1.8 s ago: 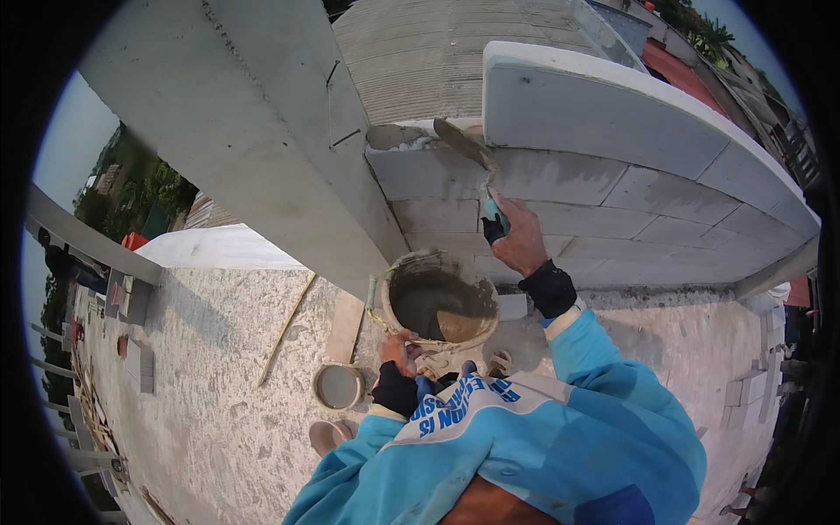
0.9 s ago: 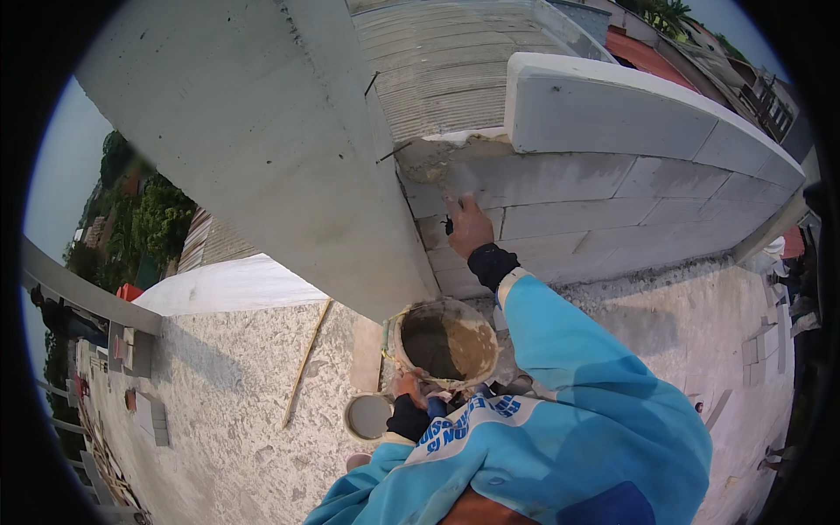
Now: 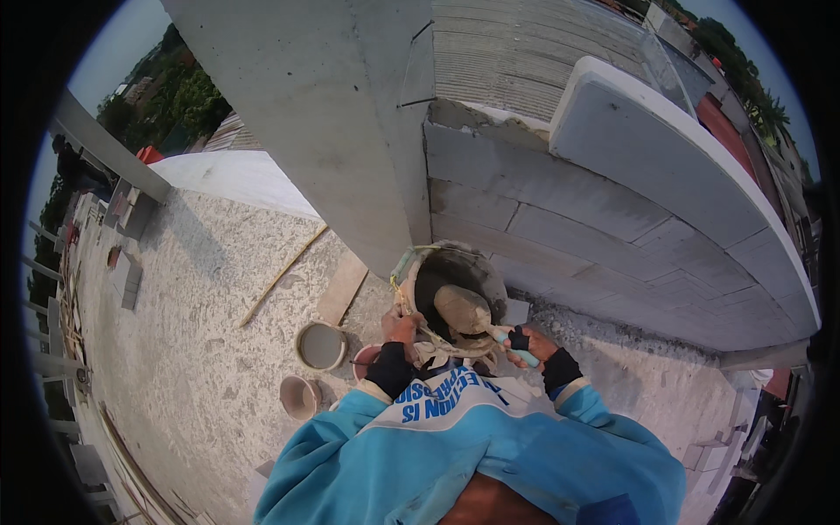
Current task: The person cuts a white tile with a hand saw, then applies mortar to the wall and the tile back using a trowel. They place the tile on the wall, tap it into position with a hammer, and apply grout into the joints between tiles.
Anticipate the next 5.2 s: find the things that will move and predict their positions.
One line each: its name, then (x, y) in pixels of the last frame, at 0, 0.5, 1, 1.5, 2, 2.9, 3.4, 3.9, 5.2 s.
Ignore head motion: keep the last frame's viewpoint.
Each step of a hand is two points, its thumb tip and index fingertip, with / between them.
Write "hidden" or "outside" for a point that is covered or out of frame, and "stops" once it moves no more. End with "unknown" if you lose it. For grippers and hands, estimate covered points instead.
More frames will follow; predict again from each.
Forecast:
trowel with teal handle: (475, 319) (533, 174) (488, 143) (468, 129) (527, 212) (472, 306) (510, 213) (567, 197) (481, 292)
mortar bucket with yellow-green handle: (450, 298) (454, 289) (418, 308) (406, 311) (405, 307) (453, 288) (461, 282) (446, 299) (449, 298)
left hand: (420, 316)/(417, 309) (409, 306)/(411, 299) (382, 321)/(385, 318) (371, 327)/(373, 324) (370, 321)/(376, 319) (412, 306)/(413, 305) (423, 301)/(424, 295) (412, 315)/(414, 310) (418, 319)/(417, 308)
right hand: (513, 333)/(500, 334) (533, 244)/(541, 211) (479, 213)/(487, 176) (492, 192)/(492, 156) (499, 275)/(520, 243) (497, 335)/(499, 328) (533, 267)/(531, 259) (591, 239)/(576, 234) (513, 325)/(512, 315)

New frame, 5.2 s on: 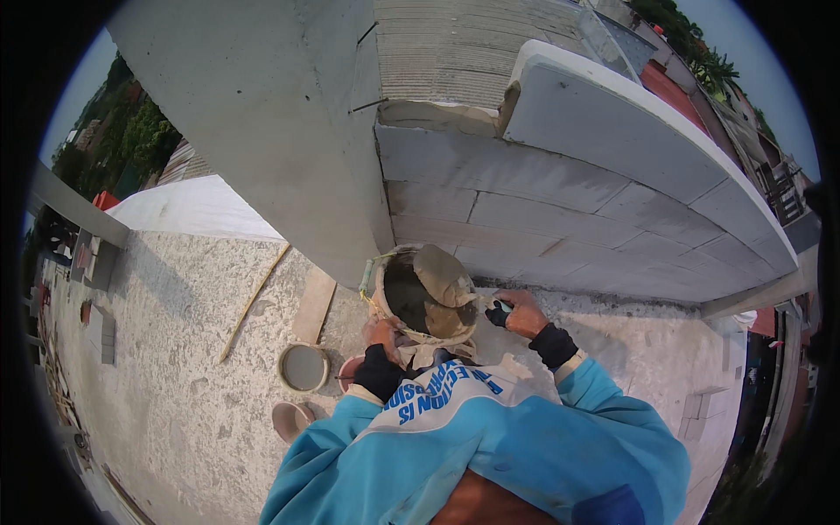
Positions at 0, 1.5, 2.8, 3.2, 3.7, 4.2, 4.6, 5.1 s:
trowel with teal handle: (453, 285) (601, 11) (546, 39) (483, 53) (533, 12) (712, 234) (543, 367) (540, 362)
mortar bucket with yellow-green handle: (423, 297) (427, 306) (416, 322) (427, 320) (439, 310) (429, 330) (493, 342) (526, 332)
left hand: (395, 322)/(392, 312) (410, 330)/(410, 326) (409, 356)/(404, 354) (413, 354)/(413, 349) (421, 338)/(418, 334) (414, 349)/(413, 349) (472, 360)/(467, 361) (496, 340)/(493, 341)
right hand: (490, 312)/(488, 302) (659, 8)/outside (566, 41)/(555, 47) (517, 15)/(505, 25) outside (715, 284)/(713, 260) (552, 394)/(551, 386) (540, 381)/(543, 377)

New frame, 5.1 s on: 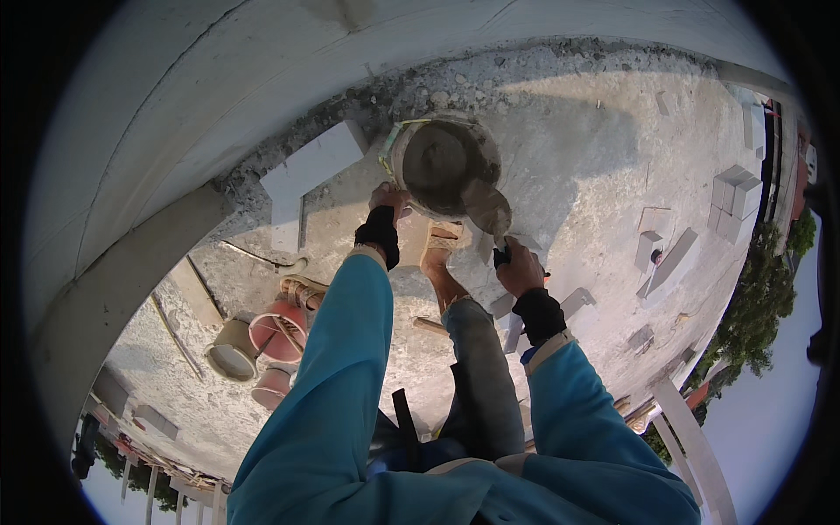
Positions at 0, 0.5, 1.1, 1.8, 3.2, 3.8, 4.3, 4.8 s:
trowel with teal handle: (491, 215) (458, 155) (457, 160) (444, 195) (351, 289) (423, 213) (440, 133) (420, 146)
mortar bucket with yellow-green handle: (444, 165) (425, 167) stops
cut white block: (319, 159) (319, 159) (317, 161) (292, 252) (309, 246) (256, 285) (260, 269) (260, 270)
left hand: (401, 189)/(400, 189) (312, 196)/(301, 172) (324, 185)/(308, 135) (293, 308)/(244, 266) (306, 311)/(226, 256) (286, 344)/(198, 284) (293, 334)/(193, 278) (294, 336)/(201, 284)
right hand: (500, 259)/(504, 241) (462, 175)/(465, 170) (459, 182)/(465, 179) (472, 230)/(474, 221) (412, 335)/(399, 308) (457, 305)/(465, 260) (450, 221)/(459, 181) (445, 235)/(439, 186)

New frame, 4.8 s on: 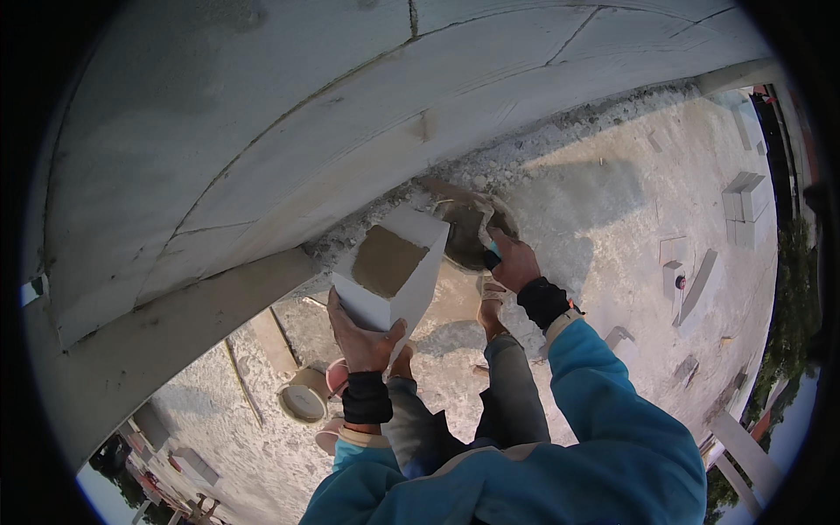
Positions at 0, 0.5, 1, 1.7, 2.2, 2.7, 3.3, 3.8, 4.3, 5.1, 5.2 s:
trowel with teal handle: (472, 210) (421, 232) (456, 257) (493, 236) (482, 249) (496, 255) (506, 279) (490, 252) hidden hidden hidden
cut white block: (391, 269) (354, 302) (351, 330) (362, 321) (392, 309) (441, 280) (433, 283) (394, 331) (336, 393) hidden hidden
left hand: (399, 325)/(336, 286) (371, 350)/(307, 324) (375, 356)/(320, 334) (377, 366)/(322, 343) (399, 354)/(352, 323) (439, 317)/(392, 281) (438, 315)/(385, 285) (408, 370)/(344, 347) (326, 492)/(245, 427) unknown
right hand: (494, 265)/(487, 233) (460, 280)/(445, 250) (490, 295)/(480, 274) (511, 263)/(508, 246) (498, 273)/(498, 268) (520, 306)/(515, 276) (522, 337)/(524, 306) (485, 279)/(486, 256) (419, 354)/(397, 310) unknown

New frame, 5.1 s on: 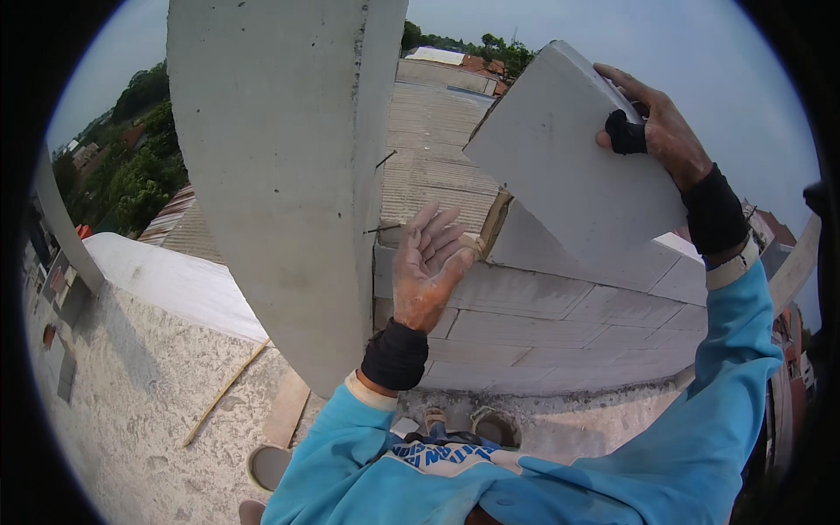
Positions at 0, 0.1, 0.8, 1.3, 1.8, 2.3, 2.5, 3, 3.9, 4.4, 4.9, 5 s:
cut white block: (577, 151) (554, 126) (479, 117) (458, 120) (447, 149) (435, 194) (436, 203) (435, 205) (436, 209) (435, 207) (446, 232) (446, 232)
left hand: (470, 254)/(435, 207) (432, 250)/(386, 206) (333, 216)/(286, 205) (331, 216)/(288, 208) (335, 216)/(287, 210) (335, 215)/(289, 210) (335, 214)/(288, 209) (337, 217)/(291, 206) (340, 234)/(299, 210) (335, 239)/(294, 217) (349, 509)/(339, 512) outside
right hand: (598, 139)/(594, 72) (563, 97)/(553, 54) (485, 76)/(451, 52) (461, 85)/(433, 53) (447, 125)/(420, 92) (434, 177)/(414, 142) (434, 187)/(413, 152) (441, 195)/(417, 154) (446, 195)/(413, 152) (439, 197)/(417, 147) (492, 438)/(491, 427) (503, 481)/(501, 476)

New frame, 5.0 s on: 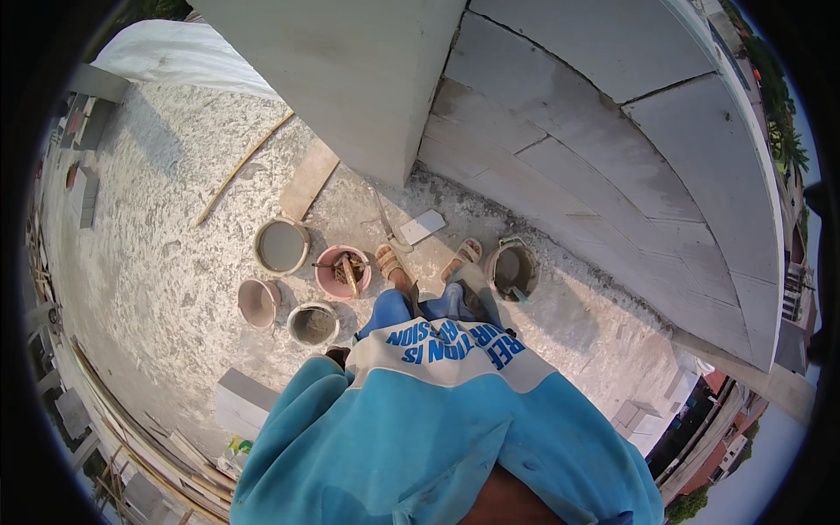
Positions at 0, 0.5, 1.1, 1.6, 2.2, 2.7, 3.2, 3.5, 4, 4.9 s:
cut white block: (604, 37) (604, 37) (604, 37) (604, 37) (604, 37) (604, 37) (604, 37) (607, 11) (581, 7) (583, 11)
hammer with wooden handle: (348, 272) (348, 272) (348, 272) (348, 272) (336, 271) (330, 276) (581, 238) (710, 207) hidden (712, 63)
left hand: (349, 349)/(340, 348) (360, 251)/(353, 247) (340, 325)/(341, 318) (341, 269)/(337, 271) (342, 283)/(335, 289) (343, 305)/(337, 311) (497, 285)/(478, 264) outside outside outside
right hand: (497, 334)/(499, 325) (530, 294)/(526, 295) (490, 349)/(484, 359) (445, 383)/(457, 366) (450, 387)/(466, 372) (431, 340)/(430, 319) (567, 279)/(548, 255) (687, 257)/(700, 226) (807, 164)/(798, 156) (749, 112)/(746, 95)

